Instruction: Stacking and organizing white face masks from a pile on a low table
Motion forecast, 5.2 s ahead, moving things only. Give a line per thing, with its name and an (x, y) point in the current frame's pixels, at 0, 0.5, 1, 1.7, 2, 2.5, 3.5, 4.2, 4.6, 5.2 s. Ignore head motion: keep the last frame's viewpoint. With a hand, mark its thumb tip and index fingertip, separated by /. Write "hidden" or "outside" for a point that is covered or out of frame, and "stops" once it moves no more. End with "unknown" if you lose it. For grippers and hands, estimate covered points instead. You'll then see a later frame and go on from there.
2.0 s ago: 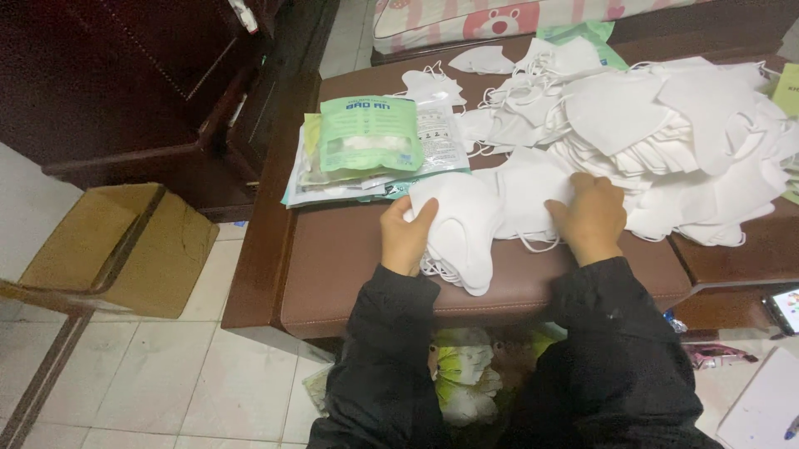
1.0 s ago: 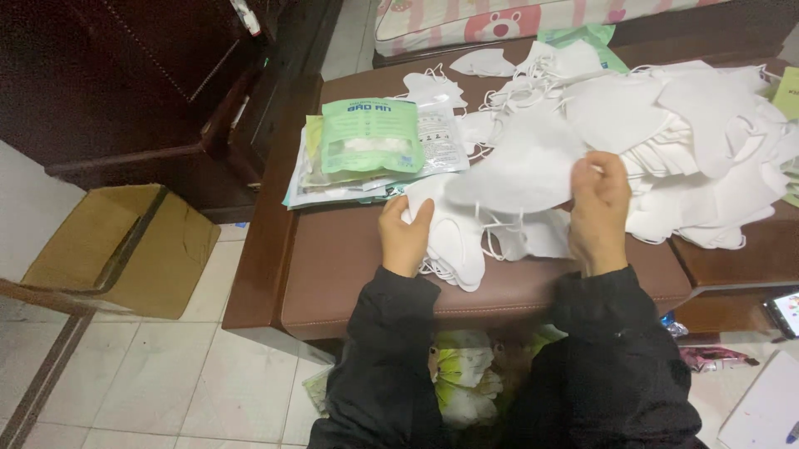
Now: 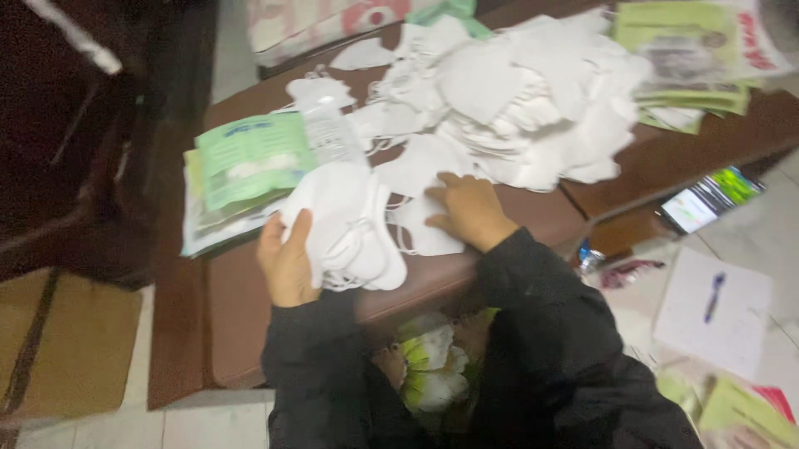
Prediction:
stack of white masks: (352, 239) (359, 257) (347, 231) (355, 232) (368, 238) (325, 218) stops
left hand: (309, 211)/(291, 207) (322, 208)/(329, 214) (290, 209)/(325, 203) (314, 222)/(320, 192) (371, 240)/(338, 193) (300, 207)/(301, 192) (302, 207)/(311, 191) (299, 210)/(306, 193) stops
right hand: (429, 221)/(428, 195) (369, 240)/(363, 222) (361, 263)/(367, 230) (371, 250)/(367, 229) (370, 256)/(370, 230) (374, 229)/(363, 196) (378, 206)/(368, 196) (376, 203)/(366, 190) (370, 205)/(363, 160) (362, 227)/(356, 201)

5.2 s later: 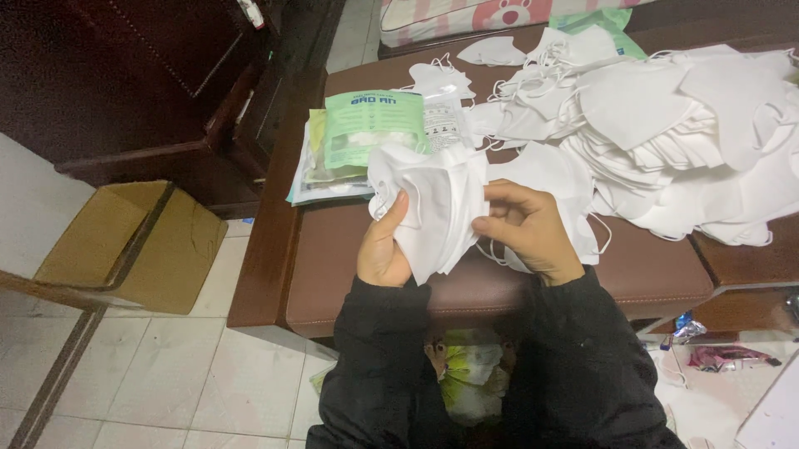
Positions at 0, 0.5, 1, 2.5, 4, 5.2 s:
stack of white masks: (432, 206) (431, 205) (428, 205) (427, 206) (421, 208) (437, 226)
left hand: (412, 187)/(416, 173) (413, 188)/(418, 175) (407, 188)/(415, 175) (411, 187)/(414, 174) (405, 192)/(401, 177) (443, 227)/(432, 202)
right hand: (468, 222)/(469, 195) (467, 220)/(467, 190) (461, 249)/(459, 188) (465, 214)/(470, 162) (462, 217)/(464, 171) (465, 234)/(481, 179)

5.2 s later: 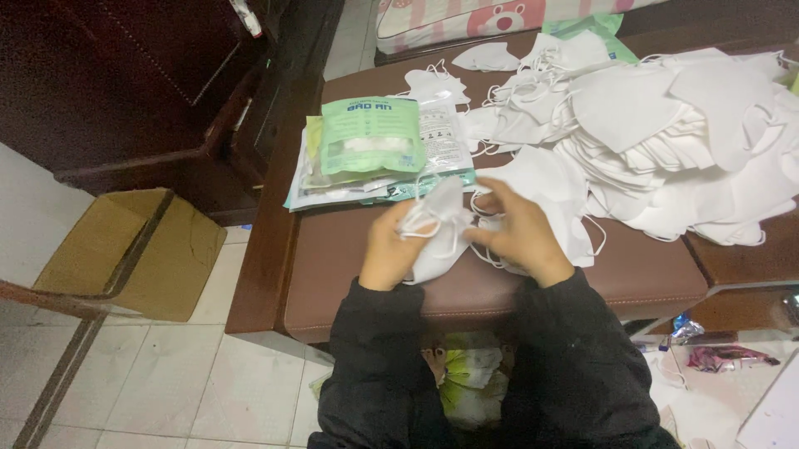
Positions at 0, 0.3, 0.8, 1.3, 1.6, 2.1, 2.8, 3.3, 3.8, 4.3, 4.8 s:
stack of white masks: (434, 228) (444, 234) (438, 220) (437, 227) (428, 218) (431, 224) (456, 223) (437, 205) (310, 191) (437, 203) (551, 180)
yellow-green mask pouch: hidden hidden hidden outside outside outside outside outside (451, 239) (411, 275) (417, 246)
left hand: (440, 229)/(429, 205) (446, 245)/(444, 217) (435, 236)/(441, 212) (437, 245)/(446, 226) (423, 231)/(429, 209) (417, 240)/(426, 218) (447, 239)/(452, 216) (425, 224)/(425, 205) (326, 202)/(293, 186) (451, 210)/(417, 189) (482, 228)/(475, 224)
right hand: (462, 236)/(477, 181) (442, 253)/(463, 209) (458, 232)/(461, 215) (465, 242)/(459, 219) (457, 221)/(459, 199) (722, 365)/(727, 359) outside (721, 365)/(710, 352) (450, 204)/(431, 208) (430, 233)/(444, 196) (557, 193)/(571, 176)

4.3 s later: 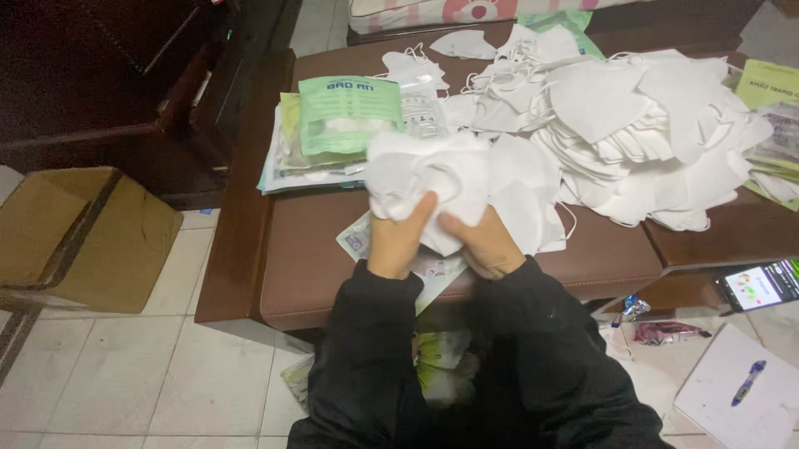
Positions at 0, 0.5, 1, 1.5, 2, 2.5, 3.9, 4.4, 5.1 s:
stack of white masks: (428, 185) (537, 165) (463, 216) (479, 229) (478, 236) (466, 256) hidden hidden hidden
yellow-green mask pouch: (402, 256) (402, 229) (393, 236) (390, 235) (392, 243) (395, 260) (411, 241) (430, 247) (453, 239)
left hand: (443, 191)/(406, 171) (466, 211)/(457, 207) (457, 250)/(450, 232) (440, 229)/(437, 202) (446, 230)/(445, 208) (455, 237)/(458, 218) (463, 240)/(463, 220) (475, 230)/(457, 214) (403, 198)/(404, 196)
right hand: (423, 214)/(434, 179) (543, 177)/(555, 161) (465, 221)/(470, 209) (491, 236)/(493, 225) (474, 235)/(481, 246) (452, 261)/(462, 272) (436, 265)/(432, 255) (443, 275)/(435, 256) (468, 217)/(487, 187)

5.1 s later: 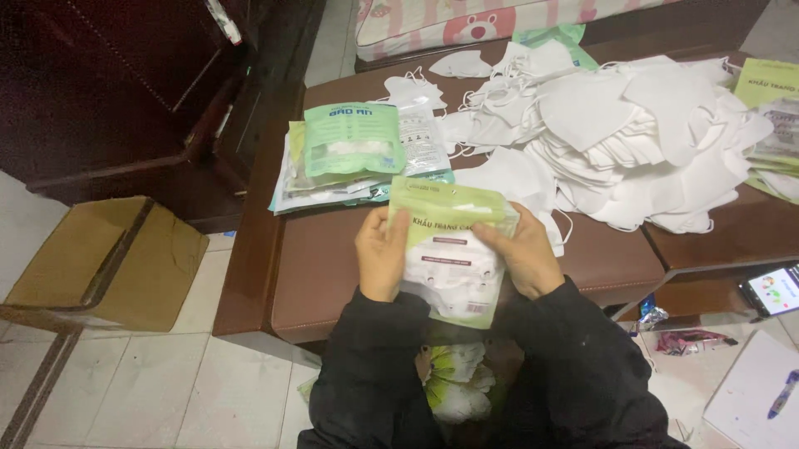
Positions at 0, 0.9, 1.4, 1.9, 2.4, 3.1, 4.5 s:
yellow-green mask pouch: (451, 252) (536, 104) (482, 127) stops
white face mask: (508, 231) (508, 231) (508, 231) (507, 234) (475, 228) (420, 206) hidden
white face mask: hidden hidden hidden hidden hidden (497, 211) (441, 208)
left hand: (402, 214)/(404, 212) (350, 209)/(336, 203) (367, 208)/(354, 200) (430, 174)/(423, 166) (456, 192)/(457, 185) (386, 197)/(401, 187) (411, 197)/(420, 187)
right hand: (463, 230)/(482, 200) (547, 129)/(568, 124) (521, 110)/(533, 96) (521, 215)/(526, 199) (475, 206)/(478, 179) (520, 175)/(520, 164) (546, 188)/(557, 186)

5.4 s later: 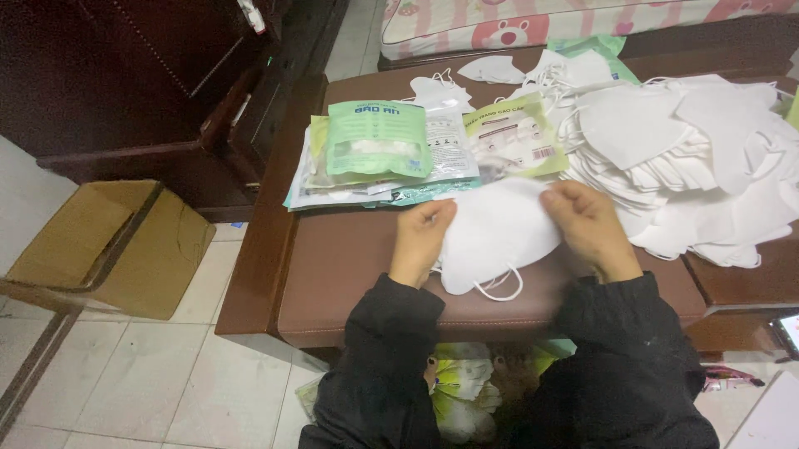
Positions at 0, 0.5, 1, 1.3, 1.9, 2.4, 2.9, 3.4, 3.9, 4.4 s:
white face mask: (497, 232) (512, 234) (483, 237) (480, 234) (468, 220) (456, 192) hidden hidden hidden hidden
white face mask: (629, 123) (629, 123) (629, 123) (626, 121) (529, 250) (514, 215) (498, 202) (485, 230) (476, 228) (482, 249)
white face mask: hidden hidden hidden hidden (637, 119) (637, 119) (637, 119) (637, 119) (606, 147) (522, 163)
left hand: (454, 203)/(455, 201) (438, 201)/(442, 187) (448, 216)/(460, 209) (444, 211)/(456, 202) (439, 206)/(448, 196) (433, 201)/(443, 187) (477, 226)/(472, 198) (459, 211)/(457, 191) (442, 210)/(452, 197) (450, 201)/(458, 202)
right hand: (546, 194)/(539, 197) (551, 195)/(547, 194) (590, 199)/(587, 180) (607, 185)/(615, 162) (540, 218)/(544, 173) (551, 201)/(545, 182) (523, 197)/(529, 174) (585, 189)/(584, 175) (615, 167)/(613, 164) (622, 170)/(588, 195)

